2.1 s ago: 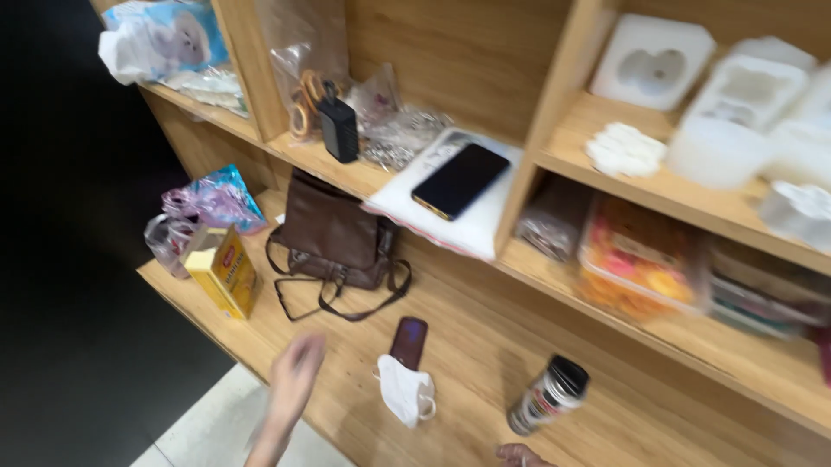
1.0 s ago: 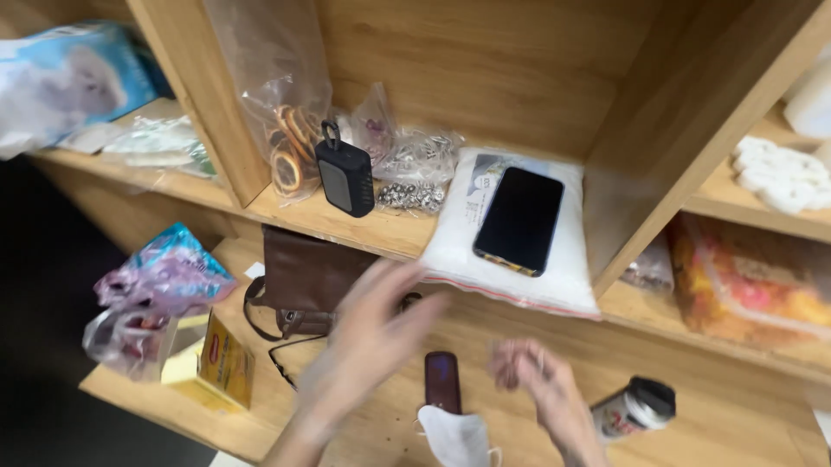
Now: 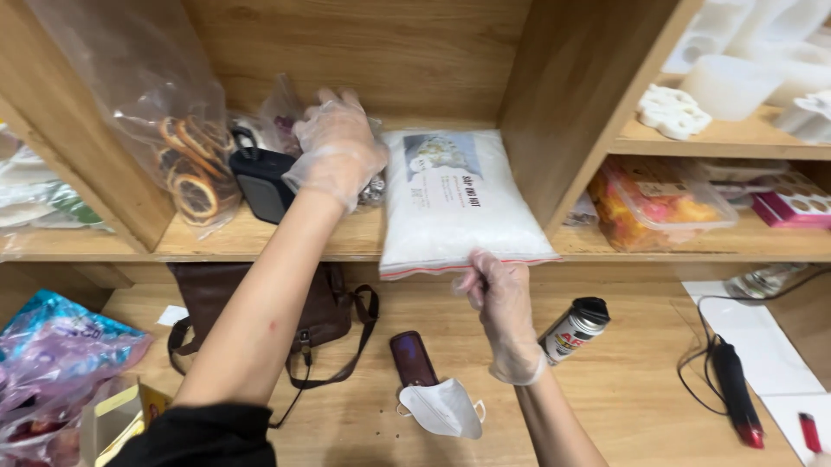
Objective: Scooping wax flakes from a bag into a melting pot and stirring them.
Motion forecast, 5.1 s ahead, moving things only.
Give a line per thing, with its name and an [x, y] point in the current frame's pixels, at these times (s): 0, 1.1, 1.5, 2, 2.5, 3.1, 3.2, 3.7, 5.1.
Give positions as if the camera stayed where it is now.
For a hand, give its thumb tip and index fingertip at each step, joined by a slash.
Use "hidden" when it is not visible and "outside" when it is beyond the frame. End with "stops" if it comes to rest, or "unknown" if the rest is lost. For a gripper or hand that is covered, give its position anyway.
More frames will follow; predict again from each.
clear zip bag of white wax flakes: [457, 205] [447, 457] [652, 459] outside outside [794, 428] [779, 420] [788, 376] [763, 386]
small flat white printed packet: hidden [651, 378] [651, 378] [651, 364] hidden hidden hidden hidden [738, 379]
left hand: [388, 142]/[341, 102] [496, 434]/[507, 410] [541, 427]/[545, 426] [580, 426]/[560, 398] outside [796, 466]/[786, 461] [769, 449]/[763, 449] [782, 386]/[783, 391] [798, 395]/[794, 399]
right hand: [479, 256]/[469, 286] [491, 427]/[491, 454] outside outside outside [824, 427]/[809, 442] [814, 411]/[803, 427] [809, 373]/[814, 388] outside

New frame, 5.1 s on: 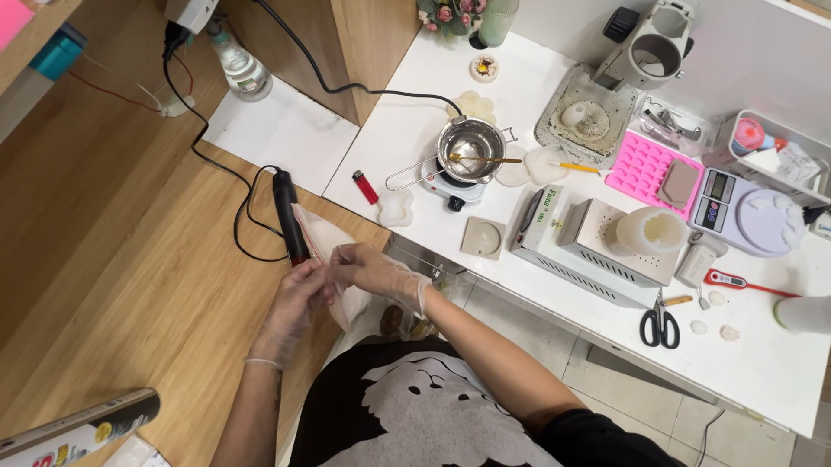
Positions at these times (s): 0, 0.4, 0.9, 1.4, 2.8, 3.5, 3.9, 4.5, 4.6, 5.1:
clear zip bag of white wax flakes: [327, 253] [336, 260] [349, 266] [350, 274] [358, 277] [359, 276] [358, 279] stops
left hand: [324, 269]/[327, 272] [334, 272]/[335, 285] [339, 274]/[344, 284] [322, 283]/[321, 293] [323, 275]/[333, 281] [321, 284]/[331, 291] [321, 288]/[332, 291] [320, 289]/[333, 290] stops
right hand: [329, 276]/[337, 280] [341, 279]/[345, 286] [350, 278]/[349, 284] [373, 256]/[381, 264] [364, 221]/[357, 228] [485, 146]/[492, 158] [479, 152]/[481, 151] [473, 158]/[469, 155] [475, 159]/[468, 155] [546, 146]/[539, 151]

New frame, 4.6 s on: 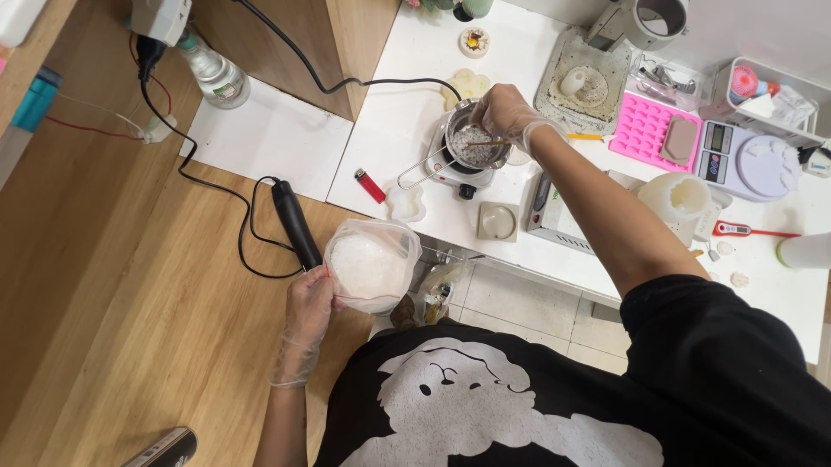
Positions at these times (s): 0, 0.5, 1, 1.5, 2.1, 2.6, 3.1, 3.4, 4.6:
clear zip bag of white wax flakes: [371, 265] [367, 267] [365, 270] [359, 278] [362, 276] [362, 274] [362, 273] [360, 274] [352, 271]
left hand: [332, 280]/[345, 278] [328, 283]/[340, 278] [325, 294]/[338, 288] [320, 304]/[330, 301] [318, 302]/[332, 296] [319, 301]/[332, 298] [318, 295]/[331, 291] [318, 297]/[332, 294] [307, 291]/[322, 291]
right hand: [480, 124]/[472, 119] [563, 106]/[555, 113] [506, 190]/[512, 187] [514, 187]/[514, 187] [504, 179]/[504, 178] [541, 141]/[537, 141] [532, 160]/[528, 158] [505, 186]/[514, 184] [481, 126]/[478, 117]

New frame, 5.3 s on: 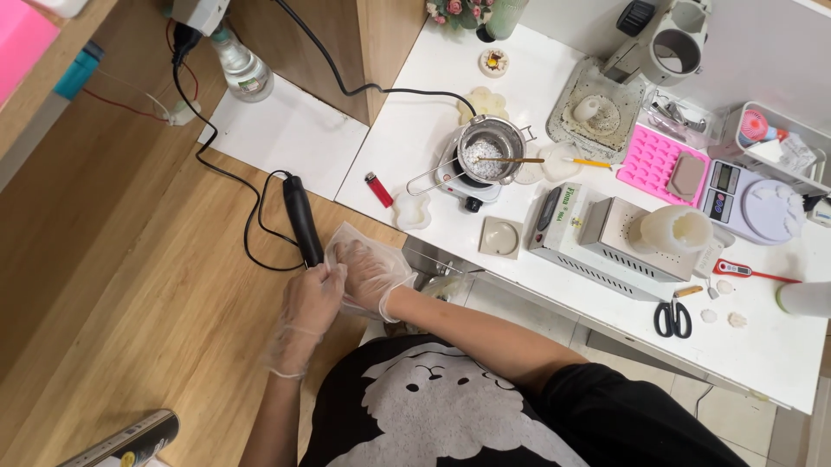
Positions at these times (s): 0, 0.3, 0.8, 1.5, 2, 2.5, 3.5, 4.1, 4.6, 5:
clear zip bag of white wax flakes: [366, 269] [380, 268] [380, 252] stops
left hand: [344, 265]/[336, 283] [349, 250]/[349, 266] [344, 243]/[355, 253] [341, 243]/[350, 258] stops
right hand: [339, 286]/[342, 250] [344, 261]/[351, 251] [342, 236]/[360, 246] [366, 206]/[378, 212] [490, 112]/[483, 123] [490, 132]/[496, 137] [494, 143]/[488, 141] [494, 138]/[494, 134] [375, 257]/[373, 243] [360, 259]/[362, 243]

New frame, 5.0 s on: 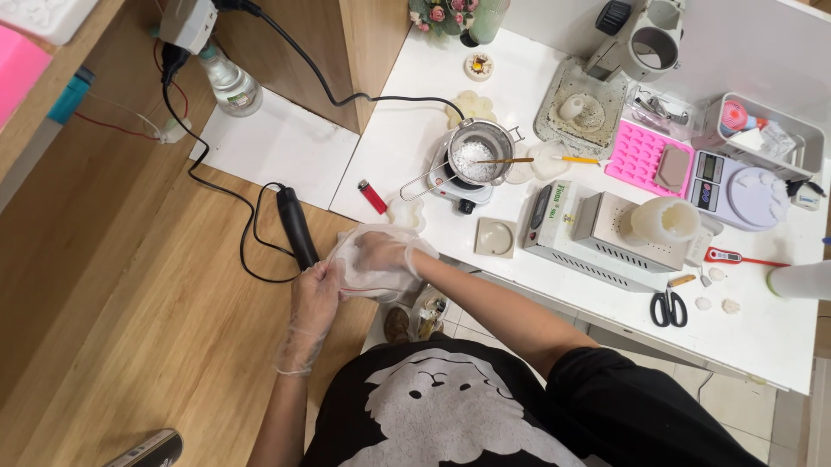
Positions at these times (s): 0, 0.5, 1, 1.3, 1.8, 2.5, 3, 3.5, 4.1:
right hand: [358, 270]/[359, 253] [346, 238]/[358, 251] [368, 234]/[363, 242] [436, 155]/[443, 166] [492, 120]/[492, 135] [487, 134]/[485, 133] [439, 174]/[425, 169] [363, 275]/[367, 239] [362, 252]/[372, 251]

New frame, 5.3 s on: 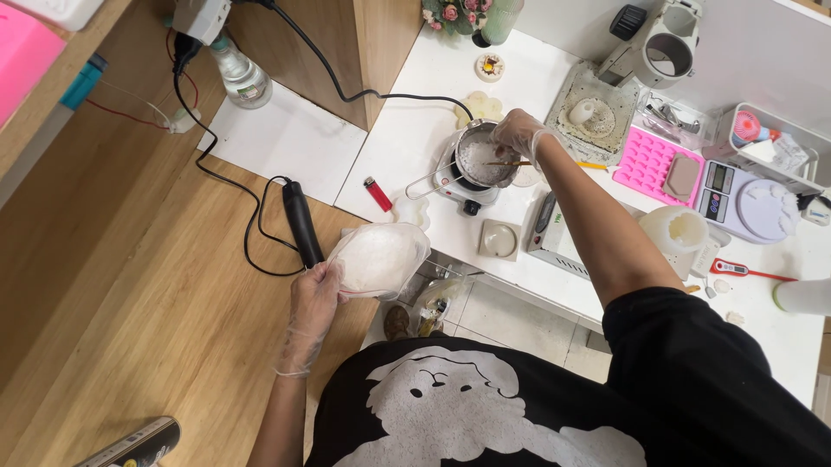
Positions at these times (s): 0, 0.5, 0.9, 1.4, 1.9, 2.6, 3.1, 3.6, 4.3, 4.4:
right hand: [493, 141]/[495, 143] [492, 144]/[491, 142] [491, 133]/[491, 134] [483, 136]/[488, 138] [487, 124]/[489, 135] [416, 170]/[406, 174] [348, 284]/[355, 239] [350, 240]/[357, 253] [365, 219]/[379, 231] [390, 185]/[406, 195]

